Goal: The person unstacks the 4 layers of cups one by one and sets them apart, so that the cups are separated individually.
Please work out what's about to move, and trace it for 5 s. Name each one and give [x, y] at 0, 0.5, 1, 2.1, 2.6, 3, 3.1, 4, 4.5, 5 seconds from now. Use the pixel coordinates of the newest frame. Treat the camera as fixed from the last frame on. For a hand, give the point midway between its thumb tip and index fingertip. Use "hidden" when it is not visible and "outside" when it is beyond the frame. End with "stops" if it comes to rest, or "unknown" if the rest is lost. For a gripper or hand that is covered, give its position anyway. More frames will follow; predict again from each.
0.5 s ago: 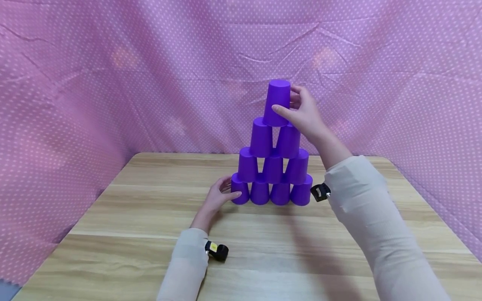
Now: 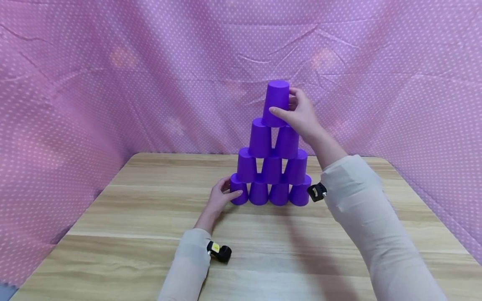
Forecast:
purple plastic cup: [276, 104] [277, 103] [295, 96] [346, 144] [344, 160] [344, 168] [346, 168] [348, 172] stops
right hand: [275, 99] [275, 99] [292, 93] [341, 141] [341, 158] [342, 165] [343, 165] [346, 170] [345, 171] [342, 172]

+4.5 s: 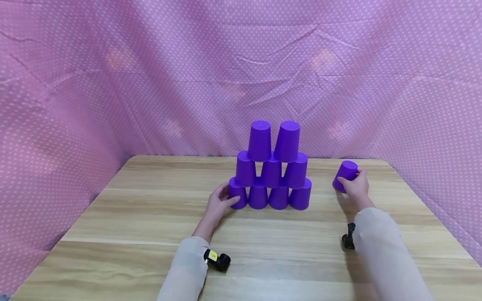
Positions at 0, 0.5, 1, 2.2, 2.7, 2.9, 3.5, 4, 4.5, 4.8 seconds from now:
right hand: [345, 174] [342, 175] [346, 170] [346, 133] [327, 131] [318, 132] [294, 135] [287, 137] stops

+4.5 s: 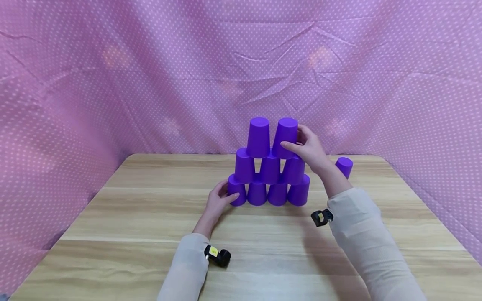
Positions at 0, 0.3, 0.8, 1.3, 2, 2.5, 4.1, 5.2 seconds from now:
purple plastic cup: [285, 138] [287, 138] [308, 133] [327, 140] [348, 157] [356, 170] hidden hidden
right hand: [282, 135] [284, 134] [304, 130] [322, 137] [343, 153] [351, 167] unknown

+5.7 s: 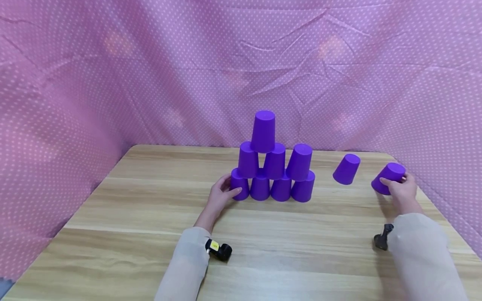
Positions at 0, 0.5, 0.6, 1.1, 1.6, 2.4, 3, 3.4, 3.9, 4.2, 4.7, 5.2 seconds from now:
purple plastic cup: [264, 131] [264, 131] [264, 131] [264, 131] [264, 131] [264, 131] [264, 131] [264, 131] [264, 131] [263, 131] [264, 131] [278, 122]

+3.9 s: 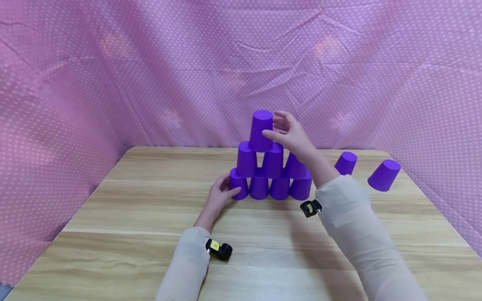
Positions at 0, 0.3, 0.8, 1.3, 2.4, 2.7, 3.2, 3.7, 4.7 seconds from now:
purple plastic cup: [261, 130] [262, 131] [262, 131] [276, 122] [332, 116] [336, 126] [333, 138] [326, 148] [317, 160]
right hand: [267, 122] [259, 125] [258, 126] [273, 118] [329, 111] [332, 120] [329, 133] [323, 144] [313, 157]

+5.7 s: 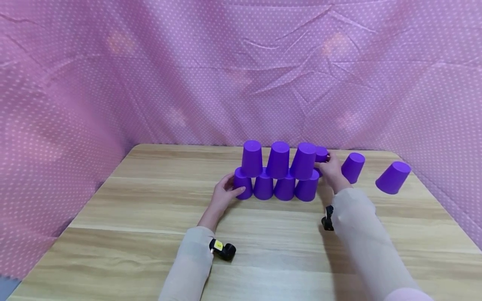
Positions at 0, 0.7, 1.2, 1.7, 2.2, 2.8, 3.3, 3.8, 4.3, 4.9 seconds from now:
purple plastic cup: [304, 161] [304, 161] [304, 161] [304, 161] [304, 161] [304, 161] [303, 161] [305, 161] [316, 164] [337, 170]
right hand: [315, 158] [318, 155] [320, 150] [326, 144] [326, 137] [306, 145] [300, 154] [303, 154] [314, 155] [336, 162]

